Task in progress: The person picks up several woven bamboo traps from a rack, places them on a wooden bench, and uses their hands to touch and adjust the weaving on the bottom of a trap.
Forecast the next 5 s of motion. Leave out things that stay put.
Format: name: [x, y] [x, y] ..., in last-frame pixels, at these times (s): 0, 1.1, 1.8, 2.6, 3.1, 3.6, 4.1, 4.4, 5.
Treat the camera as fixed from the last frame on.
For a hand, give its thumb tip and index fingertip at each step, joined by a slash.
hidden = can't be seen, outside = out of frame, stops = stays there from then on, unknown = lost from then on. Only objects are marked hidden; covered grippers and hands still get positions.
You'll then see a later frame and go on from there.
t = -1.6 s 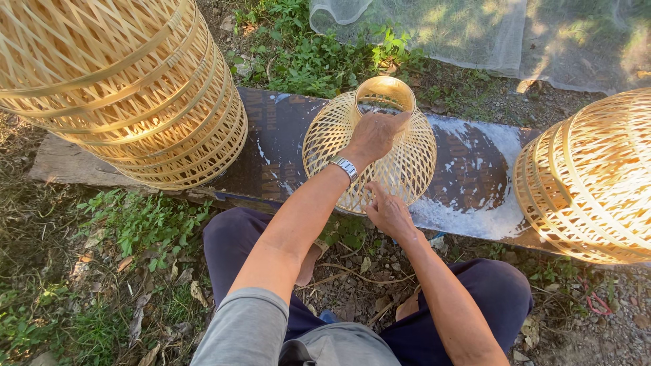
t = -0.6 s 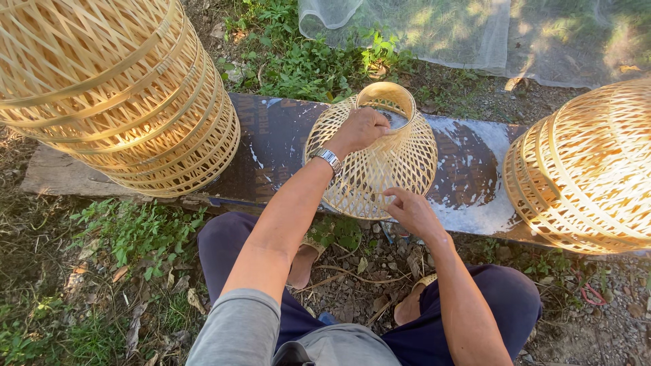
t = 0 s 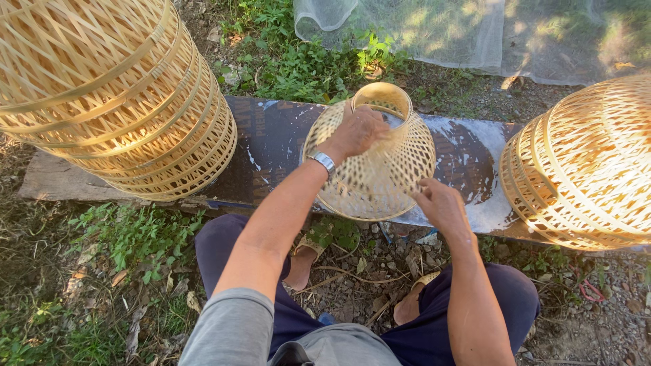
woven bamboo funnel trap: [369, 158] [368, 150] [361, 151] stops
left hand: [384, 134]/[384, 135] [381, 126]/[381, 127] [372, 133]/[373, 121] [363, 132]/[367, 124] [371, 130]/[366, 129] [369, 129]/[365, 129] [368, 131]/[367, 128] [369, 132]/[375, 124] [363, 135]/[368, 126]
right hand: [411, 196]/[417, 185] [342, 202]/[343, 174] [370, 207]/[370, 191] [373, 221]/[375, 206] [383, 207]/[383, 188] [377, 205]/[379, 187] [375, 205]/[378, 190] [397, 190]/[404, 179] [386, 207]/[389, 193]

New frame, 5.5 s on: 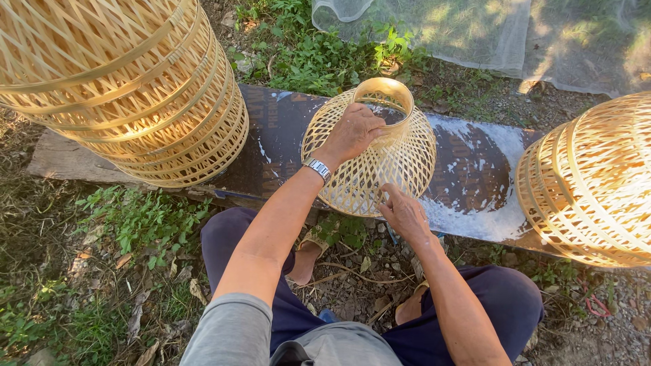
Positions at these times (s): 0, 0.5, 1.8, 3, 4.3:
woven bamboo funnel trap: [369, 153] [369, 152] [367, 154] [386, 152] [380, 166]
left hand: [383, 135]/[382, 126] [382, 135]/[381, 126] [384, 135]/[383, 133] [364, 121]/[371, 115] [381, 159]/[387, 126]
right hand: [380, 208]/[384, 189] [378, 206]/[381, 191] [384, 208]/[387, 194] [456, 199]/[450, 195] [438, 225]/[446, 215]

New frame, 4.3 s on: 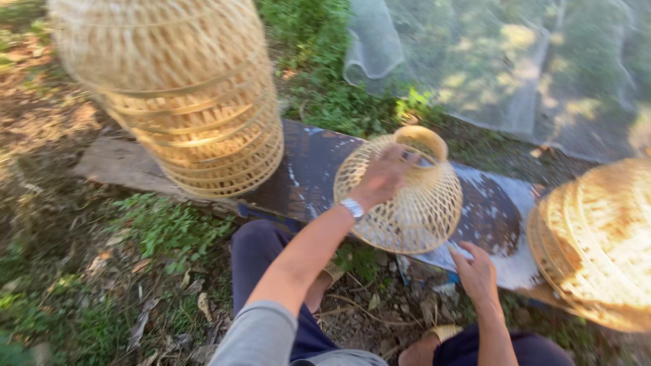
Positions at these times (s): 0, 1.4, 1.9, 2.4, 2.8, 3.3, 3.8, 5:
woven bamboo funnel trap: [400, 192] hidden [182, 2] [188, 8] stops
woven bamboo funnel trap: [615, 236] [615, 236] [615, 236] [615, 236] [615, 236] outside outside [428, 168]

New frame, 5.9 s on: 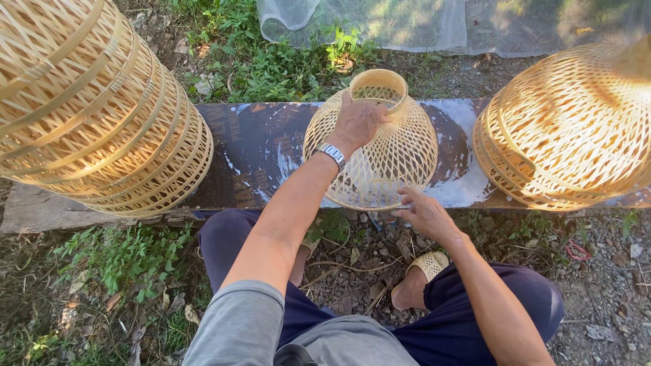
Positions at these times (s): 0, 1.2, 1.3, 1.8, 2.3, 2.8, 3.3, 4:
woven bamboo funnel trap: [372, 145] [365, 142] [365, 141] [363, 143] [364, 142] [365, 142] [353, 146] [348, 146]
left hand: [379, 118]/[379, 118] [378, 122]/[374, 121] [379, 123]/[373, 122] [380, 122]/[373, 123] [381, 123]/[373, 124] [380, 122]/[374, 121] [369, 126]/[364, 120] [365, 122]/[363, 119]
right hand: [399, 212]/[402, 190] [377, 198]/[376, 178] [377, 197]/[376, 178] [369, 187]/[371, 181] [368, 186]/[372, 188] [368, 183]/[371, 186] [376, 200]/[375, 185] [353, 204]/[349, 184]

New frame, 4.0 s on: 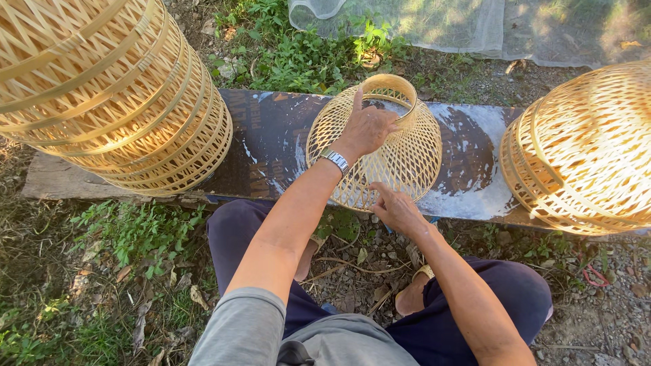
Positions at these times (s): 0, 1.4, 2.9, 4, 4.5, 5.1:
left hand: [396, 125]/[393, 121] [385, 128]/[381, 126] [394, 130]/[396, 120] [394, 127]/[388, 125] [392, 127]/[389, 125] [377, 127]/[381, 121]
right hand: [374, 209]/[372, 187] [382, 206]/[383, 188] [387, 210]/[387, 186] [391, 209]/[390, 186] [379, 210]/[377, 186] [396, 207]/[399, 189]

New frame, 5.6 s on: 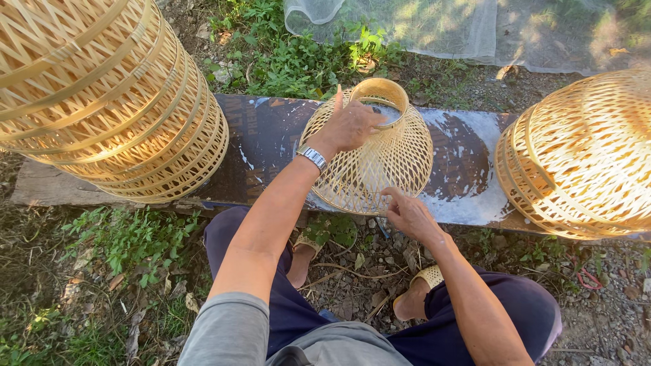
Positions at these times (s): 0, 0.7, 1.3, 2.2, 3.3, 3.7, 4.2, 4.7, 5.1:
left hand: [376, 132]/[378, 125] [384, 132]/[381, 132] [379, 126]/[374, 125] [377, 127]/[375, 126] [385, 131]/[380, 128] [385, 132]/[380, 130] [378, 130]/[389, 127] [390, 135]/[391, 124] [359, 128]/[355, 99]
right hand: [386, 212]/[384, 192] [378, 214]/[374, 193] [380, 211]/[380, 189] [377, 212]/[373, 190] [371, 215]/[369, 187] [372, 212]/[368, 189] [377, 220]/[374, 196] [398, 225]/[401, 209] [409, 225]/[415, 209]

